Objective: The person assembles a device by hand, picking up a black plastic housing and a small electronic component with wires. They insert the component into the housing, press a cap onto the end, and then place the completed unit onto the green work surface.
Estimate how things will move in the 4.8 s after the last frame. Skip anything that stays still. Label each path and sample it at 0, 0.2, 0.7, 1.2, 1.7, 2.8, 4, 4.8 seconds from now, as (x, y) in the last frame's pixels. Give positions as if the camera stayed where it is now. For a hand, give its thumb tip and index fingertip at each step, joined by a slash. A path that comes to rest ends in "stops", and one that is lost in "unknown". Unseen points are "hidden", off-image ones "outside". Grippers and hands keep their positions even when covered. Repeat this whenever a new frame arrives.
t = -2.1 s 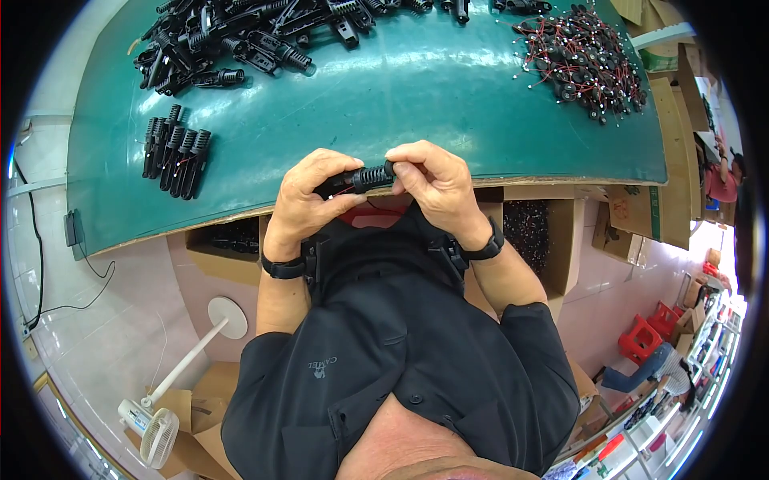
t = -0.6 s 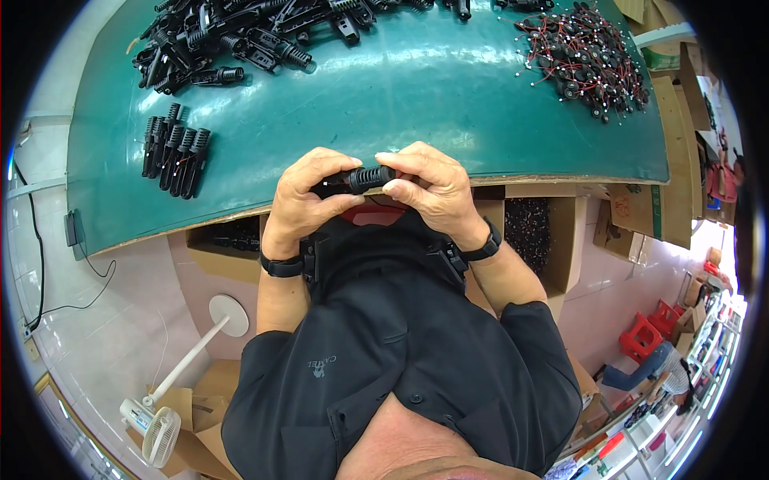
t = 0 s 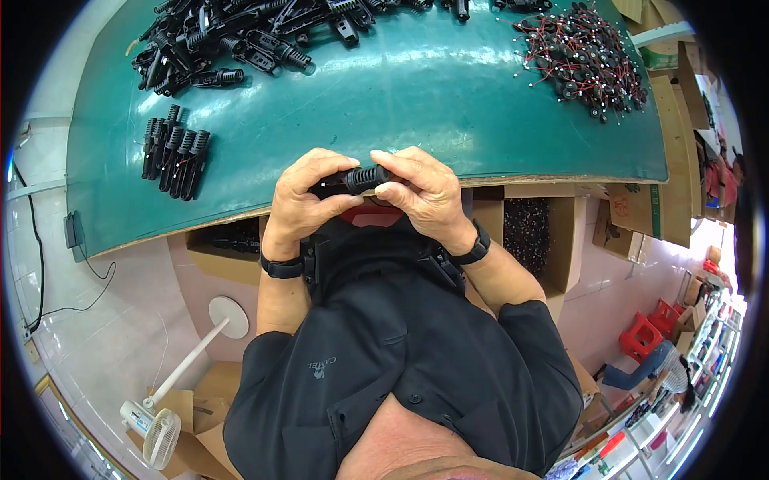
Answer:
black plastic housing: (351, 181) (350, 178) (344, 175) (344, 179) (342, 173) (338, 172) (191, 162) (199, 160)
black plastic housing: (280, 48) (280, 48) (280, 48) (280, 48) (280, 48) (280, 48) (265, 51) (330, 156)
round black component with red wires: (384, 175) (382, 170) (379, 166) (376, 162) (373, 159) (360, 155) hidden hidden
left hand: (357, 203)/(353, 164) (356, 201)/(351, 162) (358, 196)/(349, 156) (357, 198)/(353, 159) (356, 196)/(347, 155) (342, 194)/(342, 158) (240, 160)/(214, 145) (348, 166)/(339, 131)
right hand: (373, 195)/(373, 156) (370, 198)/(376, 147) (355, 217)/(374, 138) (351, 221)/(368, 139) (358, 220)/(380, 127) (347, 210)/(360, 128) (296, 78)/(301, 49) (486, 82)/(488, 63)

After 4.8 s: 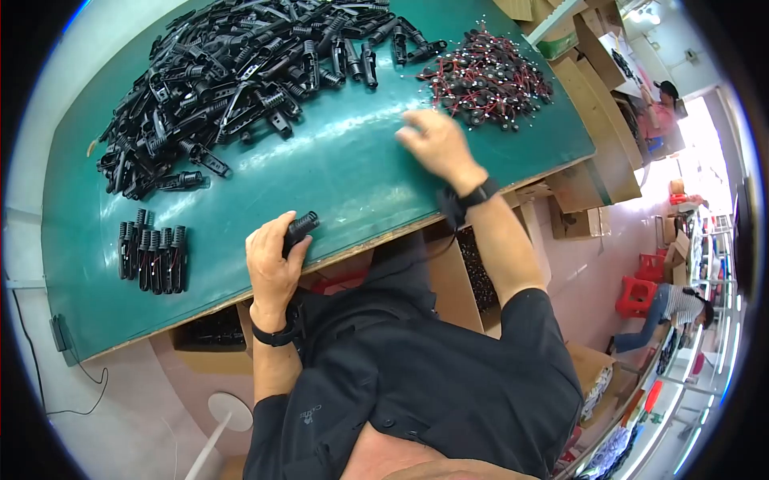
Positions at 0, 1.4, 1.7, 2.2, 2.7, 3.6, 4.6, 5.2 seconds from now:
black plastic housing: (292, 235) (282, 232) (268, 237) (265, 241) (269, 240) (277, 238) (289, 236) (290, 238)
round black component with red wires: hidden (473, 87) (363, 166) (320, 227) hidden hidden (328, 218) (324, 223)
left hand: (307, 241)/(294, 213) (299, 236)/(279, 211) (294, 239)/(271, 217) (291, 241)/(263, 224) unknown
right hand: (401, 140)/(400, 122) (460, 90)/(466, 81) (356, 175)/(360, 156) (313, 231)/(312, 216) (311, 243)/(308, 232) (311, 248)/(308, 237) (322, 228)/(314, 208) (326, 232)/(314, 212)

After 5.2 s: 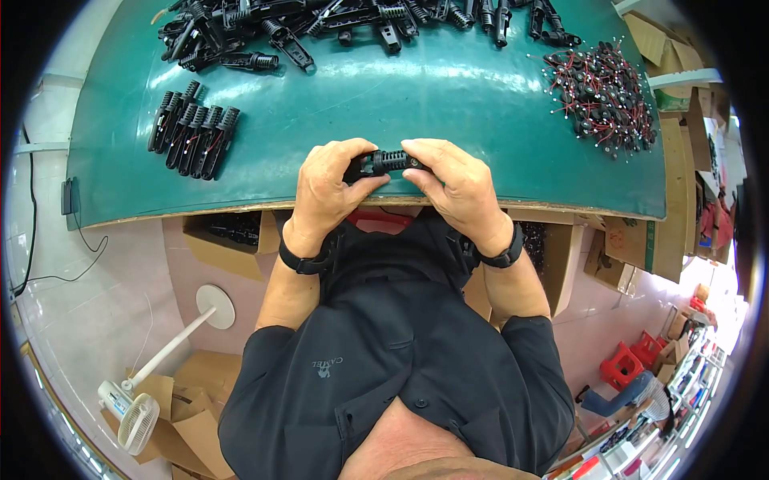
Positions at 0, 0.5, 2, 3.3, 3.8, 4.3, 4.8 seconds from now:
round black component with red wires: (412, 161) (426, 165) (423, 158) (412, 156) (405, 151) (401, 152) (398, 153)
right hand: (408, 172)/(407, 144) (414, 173)/(420, 152) (420, 165)/(416, 140) (415, 168)/(415, 150) (396, 186)/(408, 145) (385, 206)/(402, 146) (371, 212)/(401, 134)

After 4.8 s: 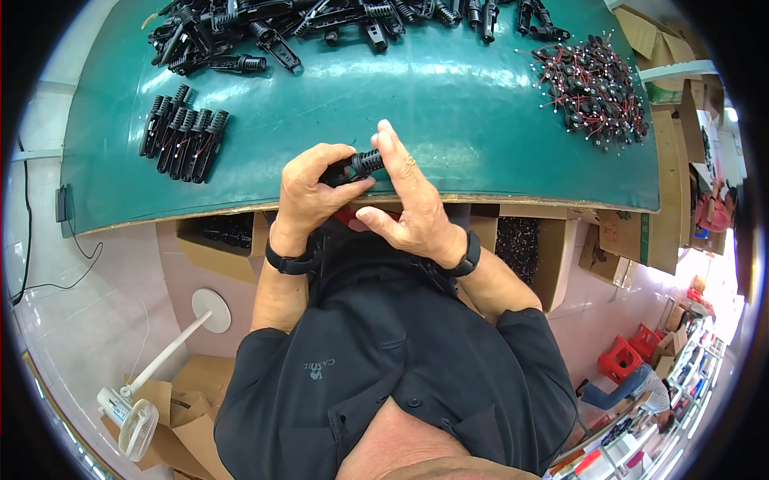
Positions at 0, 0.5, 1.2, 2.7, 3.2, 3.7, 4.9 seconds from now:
black plastic housing: (352, 168) (350, 165) (348, 166) (217, 131) stops
black plastic housing: (237, 65) (237, 65) (237, 65) (237, 65) (262, 91) (351, 156) (348, 160)
left hand: (368, 182)/(353, 153) (366, 182)/(347, 150) (362, 187)/(348, 150) (244, 157)/(221, 139) (273, 160)/(249, 139) (365, 171)/(360, 139) (365, 169)/(354, 137)
right hand: (359, 210)/(386, 131) (354, 208)/(394, 115) (348, 213)/(377, 126) (263, 102)/(253, 70) (291, 101)/(283, 77) (531, 76)/(535, 65) (552, 66)/(548, 56)

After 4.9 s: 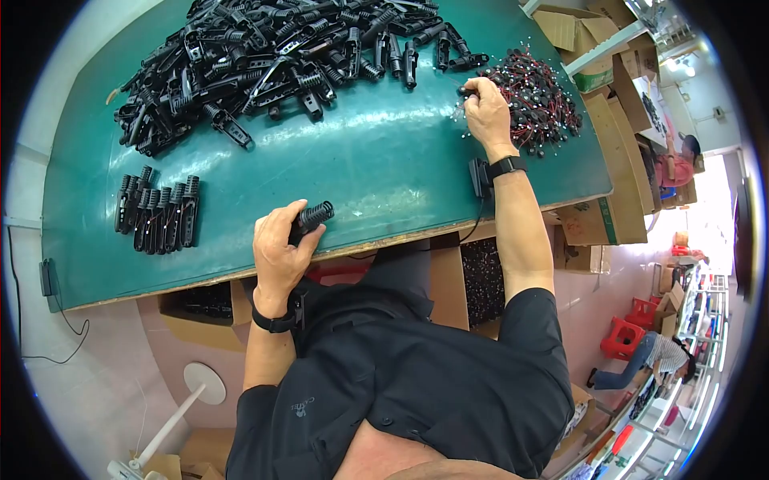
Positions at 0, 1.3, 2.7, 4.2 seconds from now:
round black component with red wires: (469, 92) (391, 200) (360, 237) (346, 213)
right hand: (471, 95)/(466, 87) (380, 214)/(375, 188) (362, 249)/(352, 225) (349, 223)/(340, 200)

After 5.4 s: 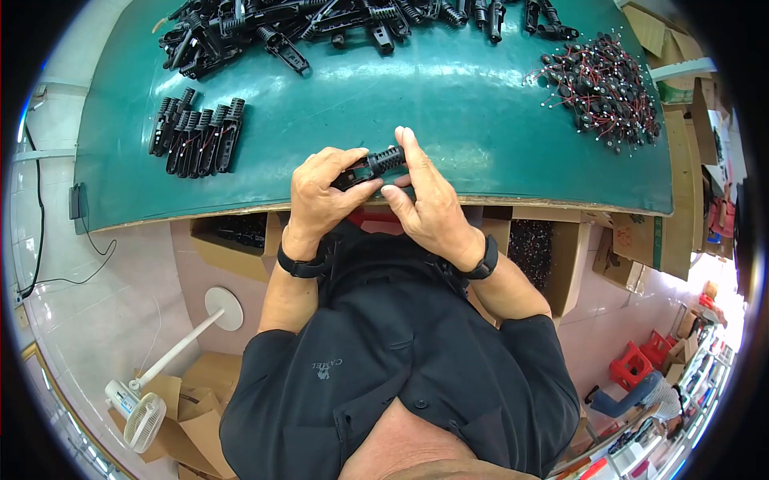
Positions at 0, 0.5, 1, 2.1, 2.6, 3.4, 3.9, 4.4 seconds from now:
black plastic housing: (368, 169) (363, 170) (360, 174) (359, 172) (360, 174) (349, 170) (340, 171) (246, 140)
round black component with red wires: (401, 154) hidden hidden hidden hidden (382, 150) (373, 150) (254, 112)
left hand: (371, 182)/(364, 152) (372, 182)/(360, 152) (373, 188)/(363, 157) (370, 189)/(360, 157) (372, 190)/(364, 158) (360, 188)/(346, 155) (348, 189)/(332, 161) (254, 156)/(238, 135)
right hand: (388, 188)/(407, 129) (373, 196)/(403, 131) (360, 210)/(392, 124) (359, 204)/(382, 121) (359, 215)/(387, 119) (375, 178)/(378, 131) (372, 179)/(372, 140) (371, 181)/(364, 146)

